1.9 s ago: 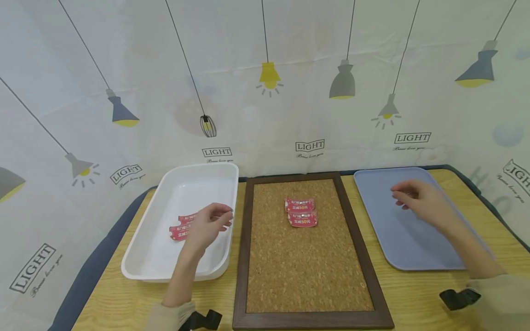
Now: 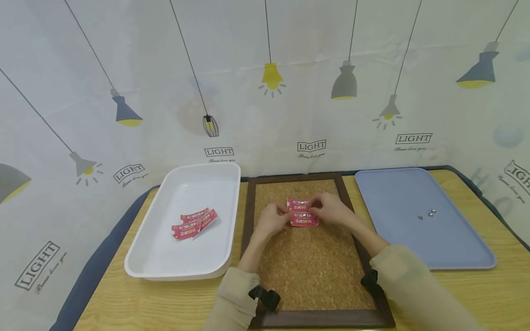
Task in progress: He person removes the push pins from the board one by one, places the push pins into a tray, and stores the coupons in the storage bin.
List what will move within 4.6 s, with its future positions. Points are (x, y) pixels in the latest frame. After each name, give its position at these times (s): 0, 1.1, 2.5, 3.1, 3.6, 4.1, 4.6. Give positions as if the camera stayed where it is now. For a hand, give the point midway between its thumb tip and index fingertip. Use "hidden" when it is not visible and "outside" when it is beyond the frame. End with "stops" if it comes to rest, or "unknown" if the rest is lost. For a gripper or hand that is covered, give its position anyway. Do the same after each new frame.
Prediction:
red coupon: (304, 220) (303, 220) (300, 220) (284, 208) (247, 202) (214, 208) (202, 222)
silver push pin: (305, 215) (304, 215) (308, 209) (331, 199) (356, 191) (391, 189) (417, 191)
left hand: (290, 211) (289, 214) (285, 213) (270, 204) (236, 201) (205, 208) (192, 220)
right hand: (307, 207) (303, 212) (308, 206) (329, 199) (351, 192) (385, 189) (410, 190)

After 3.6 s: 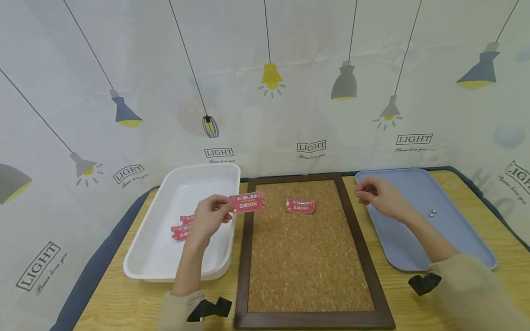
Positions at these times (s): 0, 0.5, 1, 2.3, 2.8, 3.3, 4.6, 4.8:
red coupon: (247, 202) (214, 209) (201, 223) (200, 234) stops
silver push pin: (356, 192) (391, 190) (418, 192) (422, 206) stops
left hand: (235, 201) (204, 209) (192, 221) (192, 229) (189, 221) (204, 206) (279, 208) (281, 207)
right hand: (351, 192) (385, 190) (410, 191) (421, 201) (424, 197) (407, 192) (334, 195) (323, 196)

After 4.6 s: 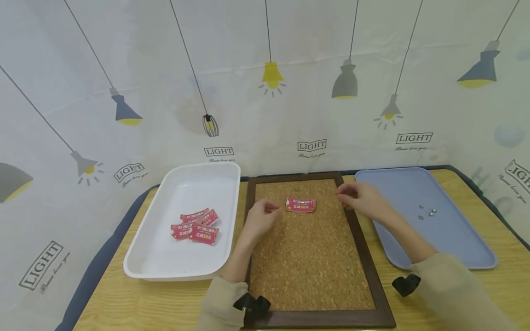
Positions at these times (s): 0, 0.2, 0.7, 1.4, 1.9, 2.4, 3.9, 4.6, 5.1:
red coupon: (301, 205) (301, 205) (301, 205) (300, 204) (300, 205) (300, 205) (296, 203) (279, 195) (245, 198)
silver push pin: (302, 202) (302, 202) (302, 202) (303, 202) (301, 201) (301, 200) (315, 189) (335, 186) (363, 184)
left hand: (279, 207) (282, 206) (283, 201) (285, 201) (286, 202) (286, 202) (280, 200) (264, 194) (234, 197)
right hand: (334, 194) (323, 195) (307, 194) (302, 199) (301, 199) (300, 199) (316, 188) (333, 186) (359, 183)

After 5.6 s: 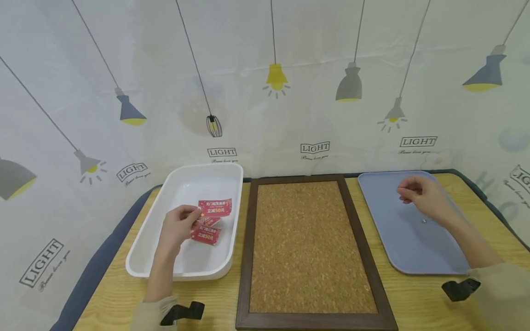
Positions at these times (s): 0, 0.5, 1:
red coupon: (214, 208) (196, 225) (188, 233)
silver push pin: (398, 189) (421, 195) (421, 207)
left hand: (204, 208) (186, 223) (178, 232)
right hand: (392, 188) (414, 193) (414, 204)

